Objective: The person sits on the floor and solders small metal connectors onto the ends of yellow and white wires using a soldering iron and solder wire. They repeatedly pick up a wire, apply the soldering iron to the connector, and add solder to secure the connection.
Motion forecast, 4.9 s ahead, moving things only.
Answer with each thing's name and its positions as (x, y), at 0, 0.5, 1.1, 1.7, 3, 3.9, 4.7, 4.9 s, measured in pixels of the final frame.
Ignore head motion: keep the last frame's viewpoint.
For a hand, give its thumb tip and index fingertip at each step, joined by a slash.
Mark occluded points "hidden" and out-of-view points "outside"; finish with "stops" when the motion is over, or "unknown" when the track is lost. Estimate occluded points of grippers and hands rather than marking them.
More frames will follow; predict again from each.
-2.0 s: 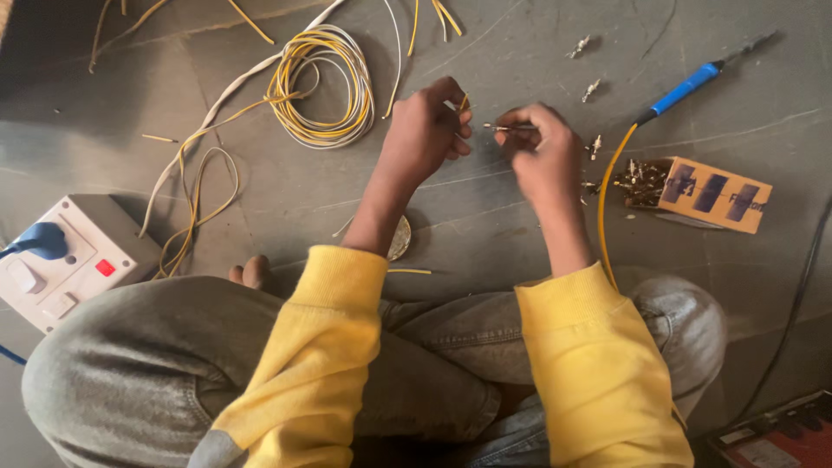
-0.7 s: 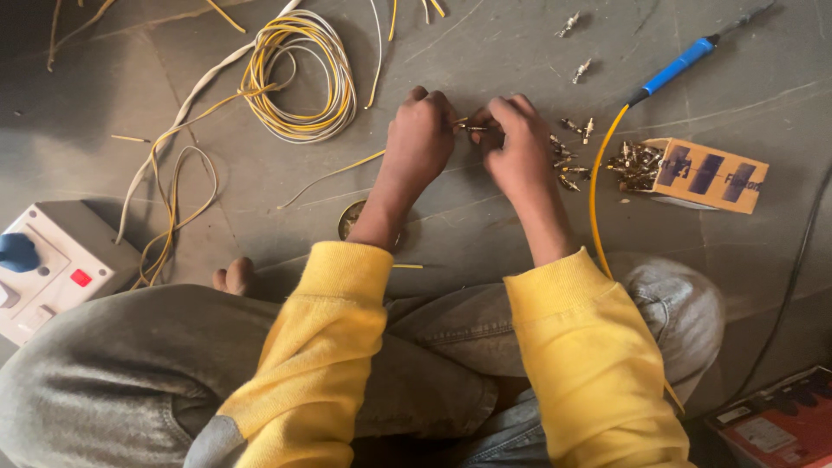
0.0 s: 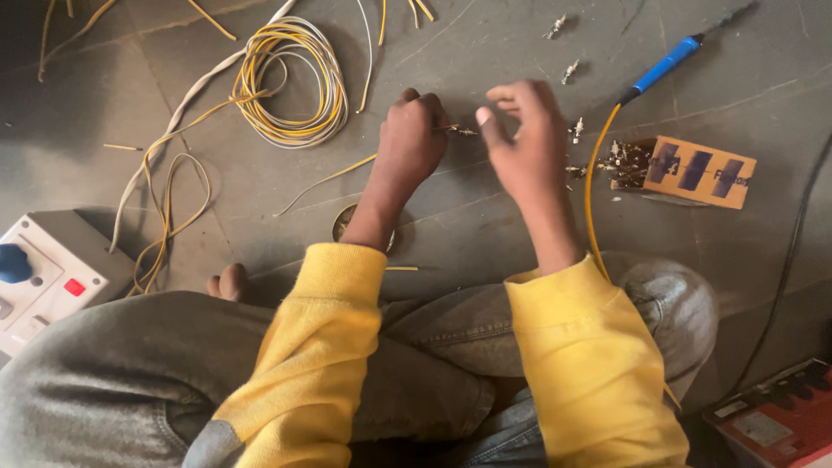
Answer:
blue soldering iron: (667, 64) (667, 64) (783, 20) (773, 39) (641, 64) (534, 93) (502, 125) (505, 126)
right hand: (484, 110)/(494, 93) (781, 39)/(791, 23) (787, 41)/(788, 25) (828, 41)/(811, 35) (681, 59)/(670, 63) (548, 70)/(570, 70) (509, 118)/(541, 101) (510, 119)/(543, 102)

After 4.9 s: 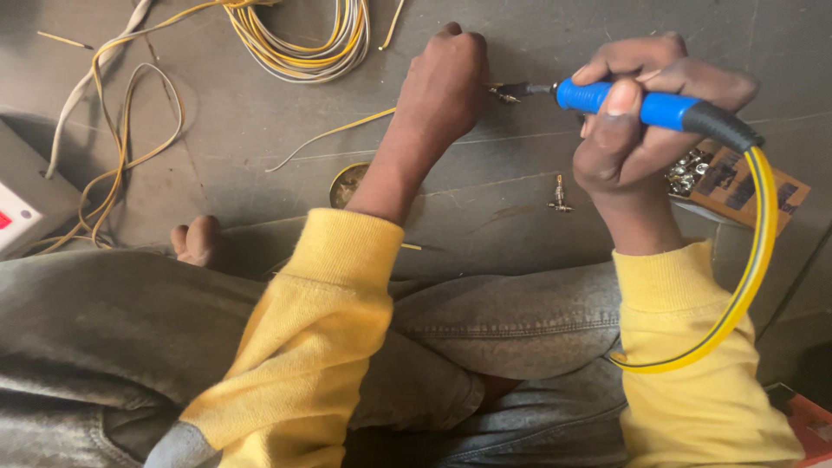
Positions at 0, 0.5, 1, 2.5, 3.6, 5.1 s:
blue soldering iron: (616, 101) (611, 113) (733, 57) outside (558, 74) (633, 118)
right hand: (615, 91)/(660, 76) (602, 106)/(650, 83) (763, 43)/(764, 45) outside (509, 118)/(512, 96) (632, 89)/(636, 85)

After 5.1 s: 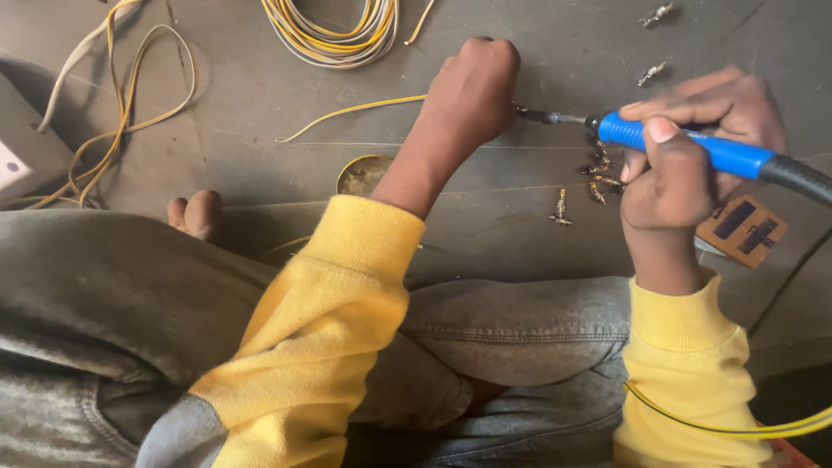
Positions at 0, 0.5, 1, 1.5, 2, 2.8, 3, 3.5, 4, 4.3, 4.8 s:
blue soldering iron: (670, 143) (644, 139) (655, 138) (641, 141) (637, 134) (638, 142) (634, 140) (641, 144) (645, 146) (825, 70) outside
right hand: (674, 115)/(675, 112) (628, 117)/(632, 121) (634, 121)/(642, 124) (612, 124)/(619, 125) (613, 118)/(624, 118) (608, 128)/(616, 122) (605, 125)/(614, 120) (609, 130)/(615, 127) (634, 127)/(635, 125) (782, 96)/(786, 86) (788, 126)/(794, 96)

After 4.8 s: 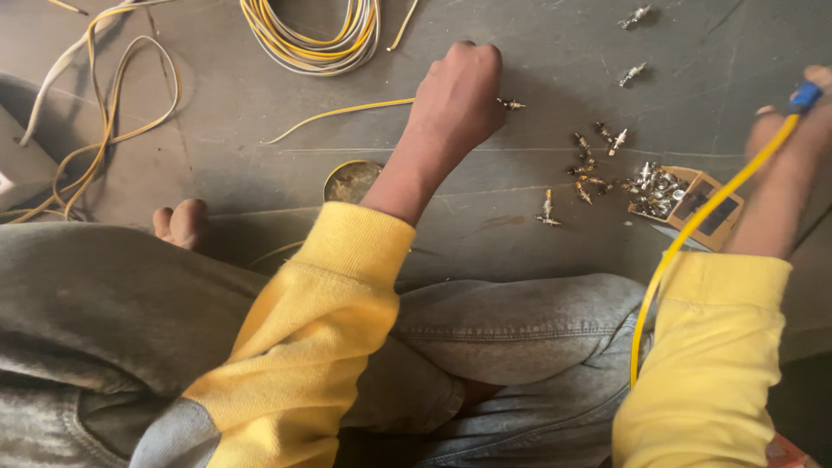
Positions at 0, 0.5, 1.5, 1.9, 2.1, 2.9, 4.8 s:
blue soldering iron: (806, 95) (768, 95) (772, 93) (771, 93) (772, 116) stops
left hand: (486, 97)/(481, 81) (484, 99)/(480, 83) (480, 96)/(480, 84) (482, 99)/(481, 85) (479, 101)/(477, 89) (492, 92)/(485, 86) outside
right hand: (762, 123)/(766, 94) (759, 118)/(765, 78) (769, 102)/(771, 67) (763, 93)/(762, 69) (717, 65)/(716, 47) (530, 110)/(533, 86) unknown

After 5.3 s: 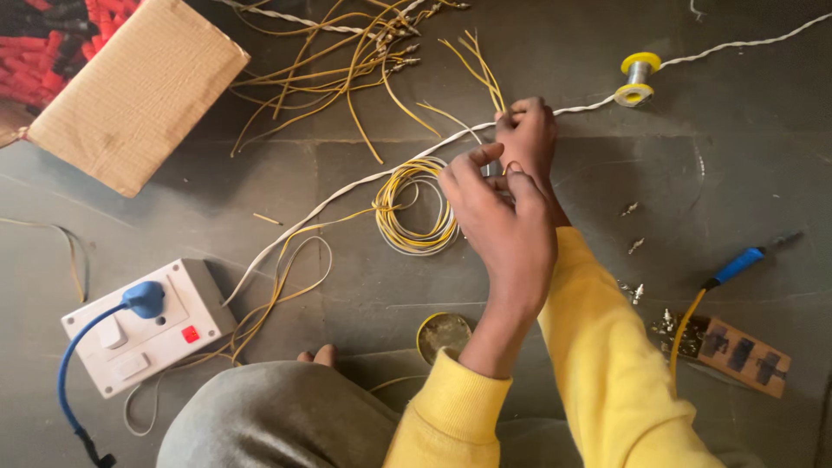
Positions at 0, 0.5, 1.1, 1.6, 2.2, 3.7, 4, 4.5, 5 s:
short yellow and white wire: (495, 94) (506, 112) (538, 238) (598, 174) (547, 233) (439, 291) (446, 274) stops
small metal connector: (629, 208) (629, 208) (629, 208) (629, 208) (629, 208) (554, 242) (551, 237) (550, 238) (542, 239)
left hand: (510, 170)/(494, 156) (517, 157)/(506, 160) (565, 167)/(563, 160) (593, 194)/(591, 172) (571, 199)/(571, 190) (515, 236)/(516, 230) stops
right hand: (501, 116)/(512, 115) (514, 133)/(518, 138) (538, 273)/(529, 273) (606, 248)/(591, 245) (565, 276)/(554, 269) (556, 246)/(553, 236) (551, 241)/(549, 231) (548, 242)/(549, 231) (692, 233)/(693, 227)

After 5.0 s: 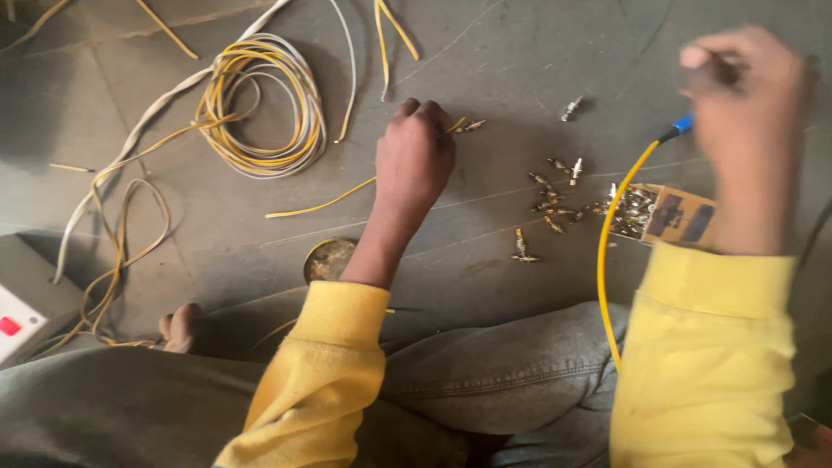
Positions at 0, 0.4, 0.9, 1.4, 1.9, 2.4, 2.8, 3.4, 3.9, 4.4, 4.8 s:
blue soldering iron: (689, 122) (700, 110) outside (822, 48) (780, 54) (585, 100) (577, 105) (552, 125) (557, 129) (568, 122) (557, 81)
right hand: (682, 78)/(684, 69) (692, 136)/(710, 97) outside outside outside/(821, 39) (590, 102)/(606, 84) (578, 112)/(597, 92) (546, 133)/(571, 102) (551, 135)/(577, 109) (564, 129)/(594, 97) (549, 111)/(550, 88)

